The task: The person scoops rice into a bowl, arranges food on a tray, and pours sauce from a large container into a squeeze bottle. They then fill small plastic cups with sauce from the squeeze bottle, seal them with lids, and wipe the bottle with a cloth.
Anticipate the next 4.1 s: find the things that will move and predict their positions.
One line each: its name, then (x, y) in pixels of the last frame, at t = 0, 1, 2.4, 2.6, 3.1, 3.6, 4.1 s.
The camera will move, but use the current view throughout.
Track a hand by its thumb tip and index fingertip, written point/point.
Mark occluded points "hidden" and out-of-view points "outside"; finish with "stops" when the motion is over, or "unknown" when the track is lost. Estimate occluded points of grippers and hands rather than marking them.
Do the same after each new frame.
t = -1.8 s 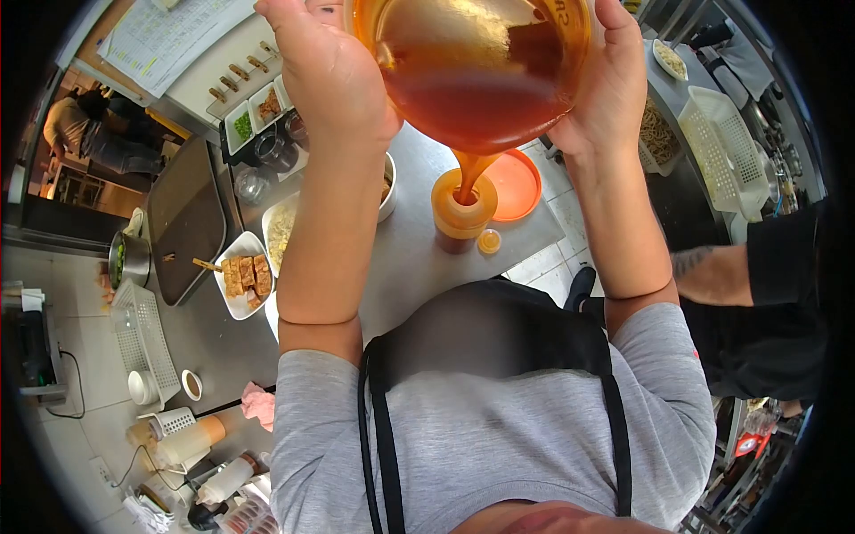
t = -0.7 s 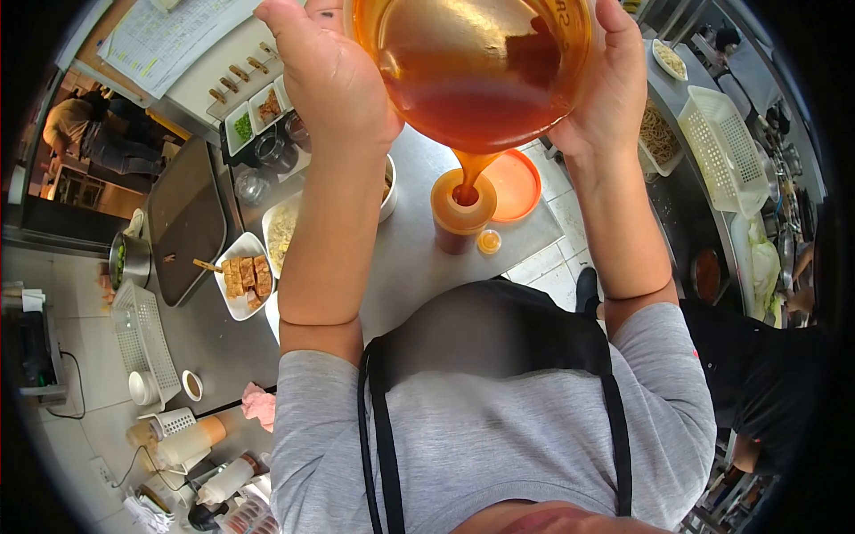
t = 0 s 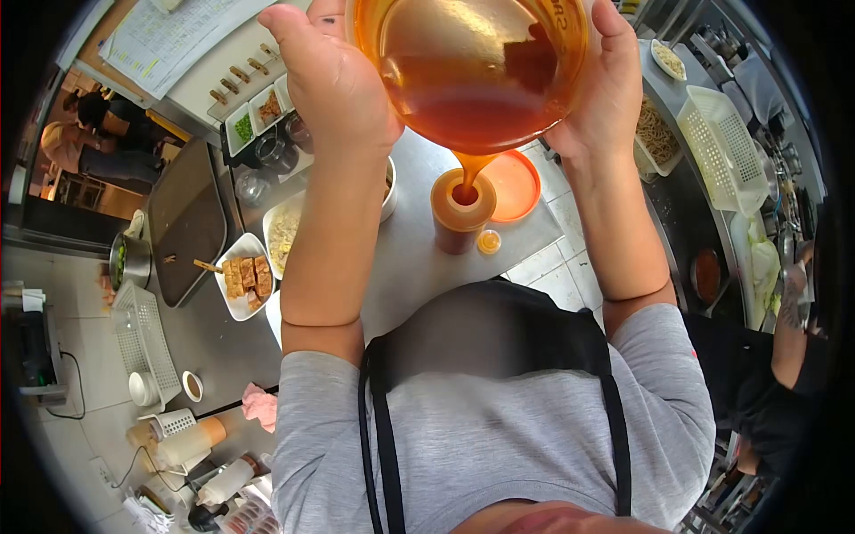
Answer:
large clear sauce container: (472, 64) (466, 94) (439, 96) (436, 97) (432, 98) stops
left hand: (260, 15)/outside (325, 58)/(398, 34) (406, 98)/(409, 91) (404, 101)/(406, 96) (392, 99)/(388, 99) stops
right hand: outside (552, 60)/(499, 48) (490, 24)/(442, 55) (495, 32)/(446, 58) (462, 116)/(476, 75) (461, 100)/(466, 59) (502, 141)/(470, 91)

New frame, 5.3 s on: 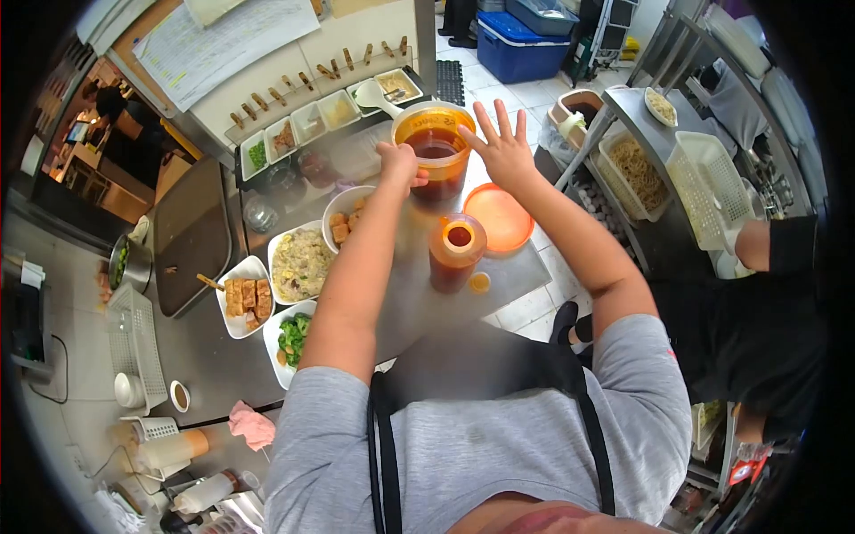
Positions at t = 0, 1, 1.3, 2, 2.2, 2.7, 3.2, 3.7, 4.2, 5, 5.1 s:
round orange lid: (498, 220) (498, 220) (498, 220) (498, 220) (498, 220) (498, 220) (507, 206) (433, 122) (420, 137) (426, 119) (427, 128)
left hand: (403, 147)/(396, 147) (402, 145)/(397, 147) (402, 145)/(397, 148) (401, 146)/(396, 148) (402, 146)/(396, 148) (400, 144)/(394, 147) (393, 135)/(391, 148) (362, 219)/(369, 210) (243, 363)/(237, 358) (301, 514)/(293, 514) (299, 493)/(289, 491)
right hand: (489, 151)/(461, 127) (444, 106)/(450, 64) (458, 115)/(467, 81) (447, 129)/(452, 90) unknown

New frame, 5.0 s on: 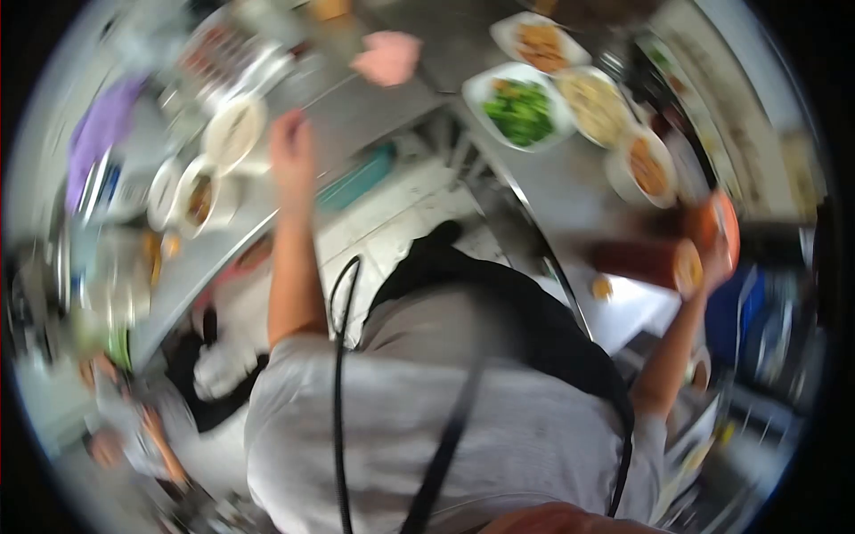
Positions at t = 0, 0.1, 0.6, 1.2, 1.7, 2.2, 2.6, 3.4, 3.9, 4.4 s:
small orange bottle cap: (601, 287) (601, 287) (601, 287) (606, 291) (634, 282) (641, 280) stops
small purple cloth: hidden hidden hidden hidden hidden hidden hidden (671, 148) (730, 158) (622, 259)
left hand: (311, 120)/(304, 110) (354, 111)/(351, 99) (633, 296)/(663, 225) (637, 268)/(679, 217) (486, 52)/(475, 32) (381, 54)/(377, 53) (422, 20)/(414, 5) (665, 141)/(662, 132) (706, 128)/(708, 124) (634, 231)/(629, 223)
right hand: (704, 234)/(719, 225) (703, 229)/(720, 222) (663, 293)/(672, 294) (600, 300)/(627, 287) (631, 276)/(648, 271) (656, 289)/(674, 288) (669, 289)/(675, 285) (615, 401)/(619, 400) (639, 349)/(641, 346) (601, 303)/(597, 296)

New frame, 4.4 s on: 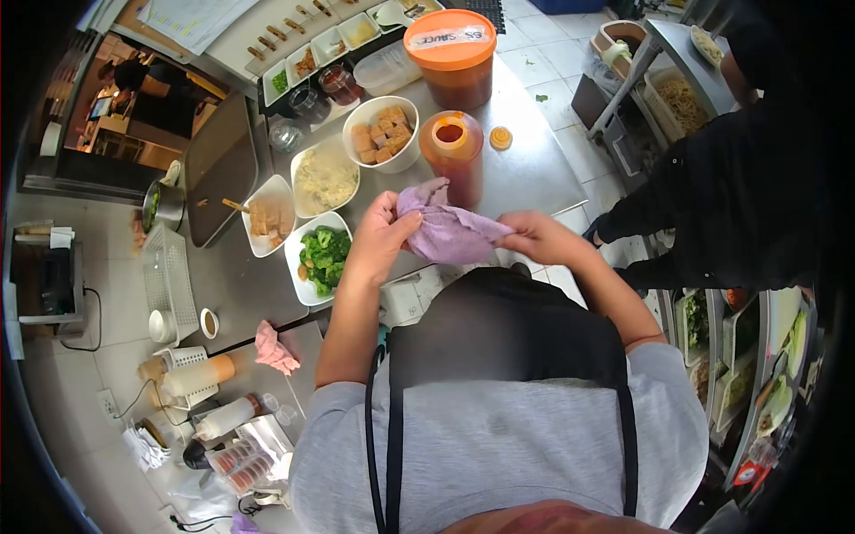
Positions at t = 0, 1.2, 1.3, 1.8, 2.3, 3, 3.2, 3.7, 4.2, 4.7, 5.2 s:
sauce squeeze bottle: (453, 156) (442, 168) (442, 169) (445, 161) (448, 166) (448, 166) (448, 166) (448, 166) (419, 178) (398, 186) (396, 191)
small purple cloth: (449, 227) (436, 126) (435, 131) (493, 184) (535, 204) (526, 205) (504, 229) (622, 139) (540, 146) (505, 143) (532, 88)
left hand: (419, 212)/(414, 211) (461, 192)/(414, 121) (463, 189)/(413, 121) (474, 180)/(411, 131) (510, 226)/(507, 191) (493, 228)/(498, 230) (421, 216)/(415, 203) (455, 196)/(395, 144) (458, 192)/(399, 163) (439, 202)/(381, 175) (438, 206)/(388, 181)
right hand: (499, 245)/(493, 243) (454, 125)/(436, 121) (453, 132)/(436, 127) (499, 158)/(479, 145) (546, 186)/(537, 181) (529, 199)/(523, 172) (503, 234)/(487, 232) (614, 140)/(606, 128) (515, 157)/(503, 153) (488, 157)/(475, 148) (522, 71)/(520, 70)

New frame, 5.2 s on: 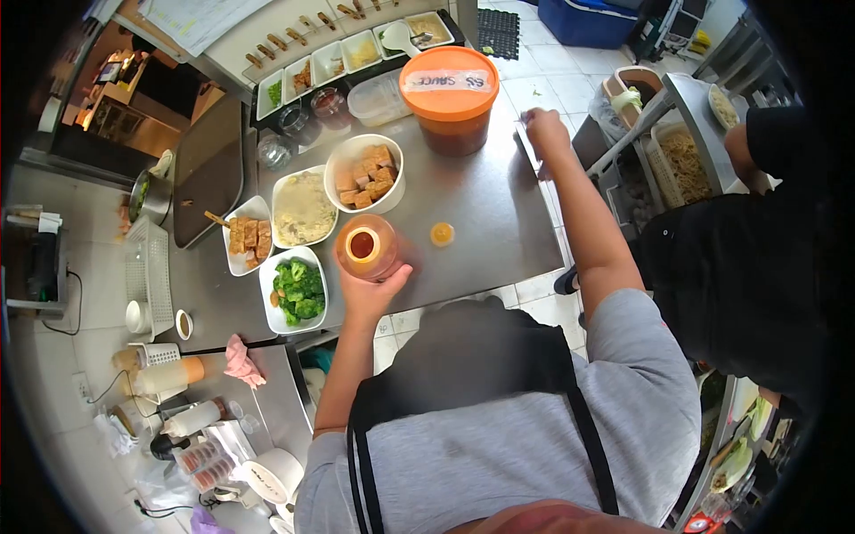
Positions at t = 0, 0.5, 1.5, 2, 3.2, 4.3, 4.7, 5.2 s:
small orange bottle cap: (442, 234) (442, 234) (442, 234) (442, 234) (442, 234) (449, 226) (370, 241) (366, 242)
small purple cloth: (530, 140) (508, 164) (366, 221) (364, 226) (465, 192) (456, 181) stops
left hand: (407, 270)/(361, 236) (395, 277)/(364, 229) (401, 262)/(322, 218) (377, 277)/(331, 186) (419, 257)/(335, 216) (420, 260)/(332, 218) stops
right hand: (523, 121)/(521, 119) (516, 178)/(516, 164) (384, 246)/(374, 230) (390, 239)/(381, 227) (482, 210)/(481, 195) (443, 231)/(435, 212) (387, 250)/(349, 237) (366, 261)/(379, 220)

